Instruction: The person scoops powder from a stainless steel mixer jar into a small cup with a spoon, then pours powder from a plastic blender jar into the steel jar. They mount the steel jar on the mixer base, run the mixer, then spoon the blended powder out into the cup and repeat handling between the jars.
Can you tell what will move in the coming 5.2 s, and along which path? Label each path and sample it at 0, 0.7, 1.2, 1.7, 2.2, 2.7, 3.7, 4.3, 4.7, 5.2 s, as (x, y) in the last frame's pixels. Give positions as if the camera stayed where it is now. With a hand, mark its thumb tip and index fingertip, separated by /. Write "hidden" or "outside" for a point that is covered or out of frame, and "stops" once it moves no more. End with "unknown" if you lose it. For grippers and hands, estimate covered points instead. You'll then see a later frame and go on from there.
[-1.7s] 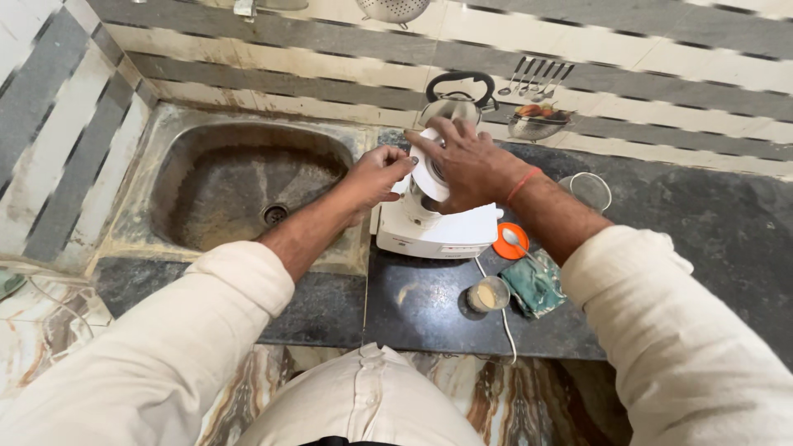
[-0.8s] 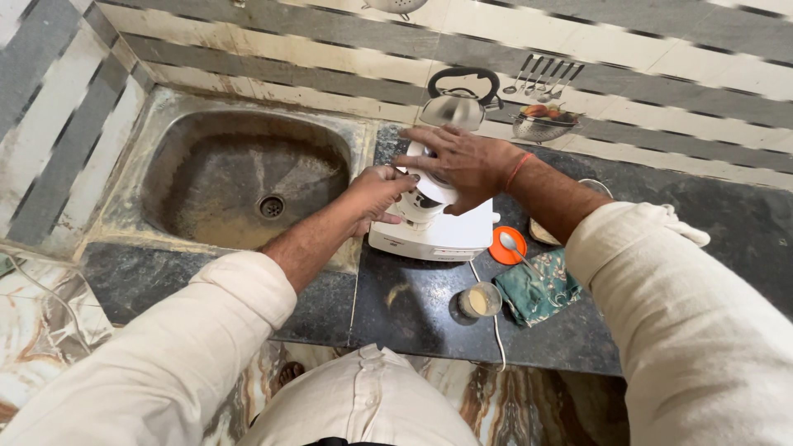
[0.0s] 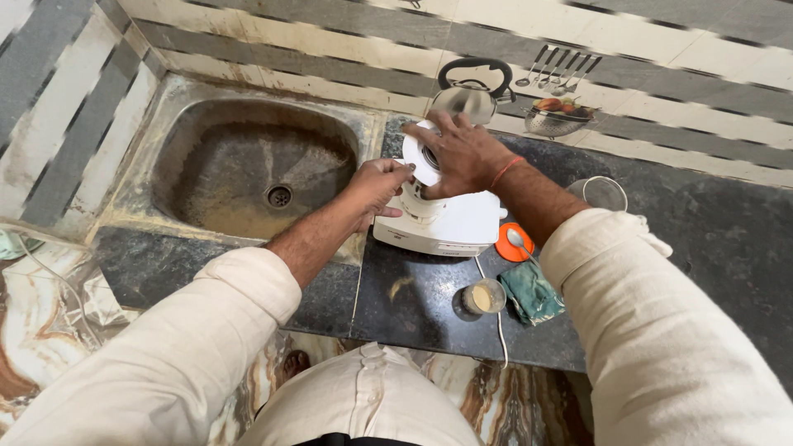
round white lid with clear centre: (425, 155) (442, 152) (444, 149) (441, 150) (440, 148) (439, 152) (435, 153) (438, 160) stops
left hand: (414, 168)/(411, 181) (442, 156)/(416, 142) (433, 148)/(415, 130) (420, 146)/(407, 134) (420, 145)/(407, 133) (419, 150)/(407, 135) (415, 147)/(398, 139) (416, 154)/(415, 147) stops
right hand: (427, 197)/(409, 126) (445, 272)/(462, 255) (433, 293)/(445, 275) (442, 291)/(453, 277) (448, 288)/(459, 276) (466, 245)/(477, 252) (460, 131)/(455, 132) (461, 137)/(453, 139) stops

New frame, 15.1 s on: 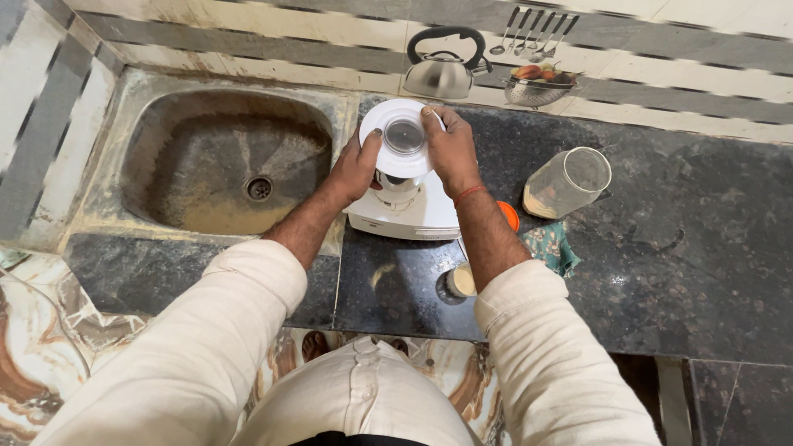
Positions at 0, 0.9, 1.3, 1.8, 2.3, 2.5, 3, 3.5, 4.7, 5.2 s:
round white lid with clear centre: (401, 138) (401, 133) (401, 131) (405, 132) (406, 132) (412, 131) (340, 229) (314, 271) (292, 270) (257, 311)
stainless steel mixer jar: (394, 182) (398, 179) (403, 177) (407, 176) (407, 175) (415, 176) (336, 234) (298, 273) (315, 272) (312, 268)
left hand: (377, 132)/(377, 123) (376, 128)/(379, 120) (375, 127)/(375, 118) (379, 131)/(379, 121) (383, 134)/(377, 123) (389, 131)/(380, 119) (317, 240)/(308, 209) (294, 280)/(297, 253) (327, 297)/(321, 281) (247, 302)/(268, 308)
right hand: (426, 111)/(421, 111) (424, 107)/(417, 109) (423, 101)/(413, 107) (424, 100)/(414, 106) (419, 97)/(409, 103) (425, 91)/(416, 94) (352, 196)/(348, 186) (323, 244)/(329, 238) (287, 238)/(310, 234) (264, 320)/(291, 313)

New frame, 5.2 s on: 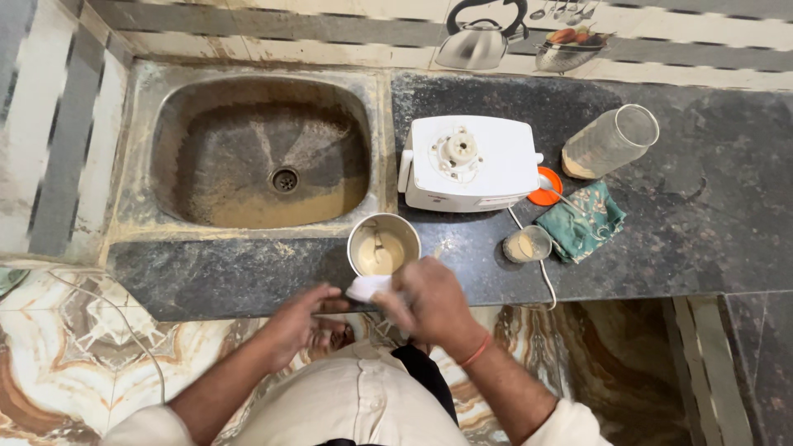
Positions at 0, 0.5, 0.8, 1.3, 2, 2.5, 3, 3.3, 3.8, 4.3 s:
round white lid with clear centre: (369, 289) (282, 296) (254, 275) (263, 269) stops
stainless steel mixer jar: (383, 247) (383, 247) (383, 247) (383, 247) (390, 248) (435, 251) (417, 250) (411, 249) (404, 254) (391, 258)
small clear cup of powder: (527, 245) (527, 245) (527, 245) (524, 247) (513, 250) (504, 248) (492, 247) stops
small metal spoon: (556, 193) (556, 193) (556, 193) (556, 193) (556, 193) (556, 193) (556, 193) (556, 193) (556, 186) (583, 183)
left hand: (321, 289)/(335, 295) (263, 304)/(268, 303) (238, 290)/(228, 288) (346, 286)/(331, 276) (387, 274)/(381, 262) (407, 280)/(390, 237) (394, 278)/(359, 252) (391, 284)/(356, 253) (389, 285)/(349, 262) (379, 291)/(347, 274)
right hand: (375, 297)/(399, 288) (367, 314)/(373, 298) (438, 271)/(447, 260) (545, 223)/(551, 222) (529, 254)/(524, 246) (531, 232)/(531, 214) (495, 258)/(497, 226) (519, 244)/(521, 221) (566, 198)/(569, 195) (588, 198)/(586, 201)

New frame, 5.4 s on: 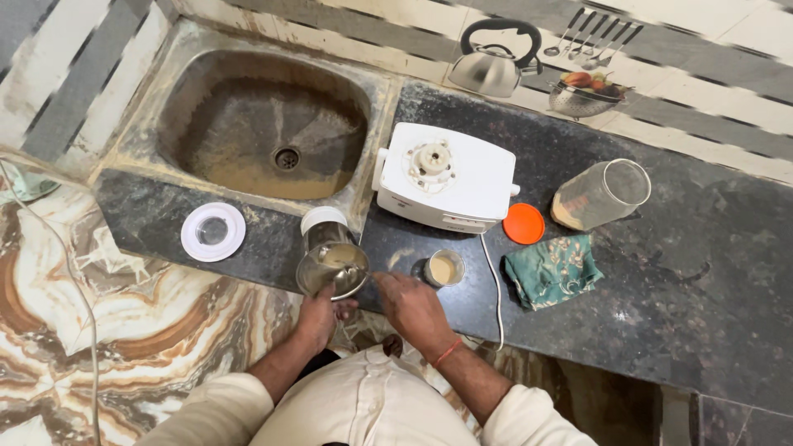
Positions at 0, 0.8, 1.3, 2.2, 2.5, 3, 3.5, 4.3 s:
stainless steel mixer jar: (331, 258) (340, 265) (344, 254) (347, 258) (346, 259) (348, 259) (345, 256) (332, 255)
left hand: (330, 286)/(342, 286) (328, 291)/(317, 276) (325, 261)/(312, 226) (327, 263)/(315, 229) (328, 267)/(315, 229) (329, 265)/(316, 229) (329, 275)/(313, 234) (322, 280)/(299, 261)
right hand: (383, 291)/(377, 280) (393, 289)/(383, 268) (383, 265)/(367, 243) (385, 262)/(370, 245) (383, 264)/(371, 250) (381, 263)/(371, 248) (381, 274)/(370, 257) (389, 290)/(370, 268)

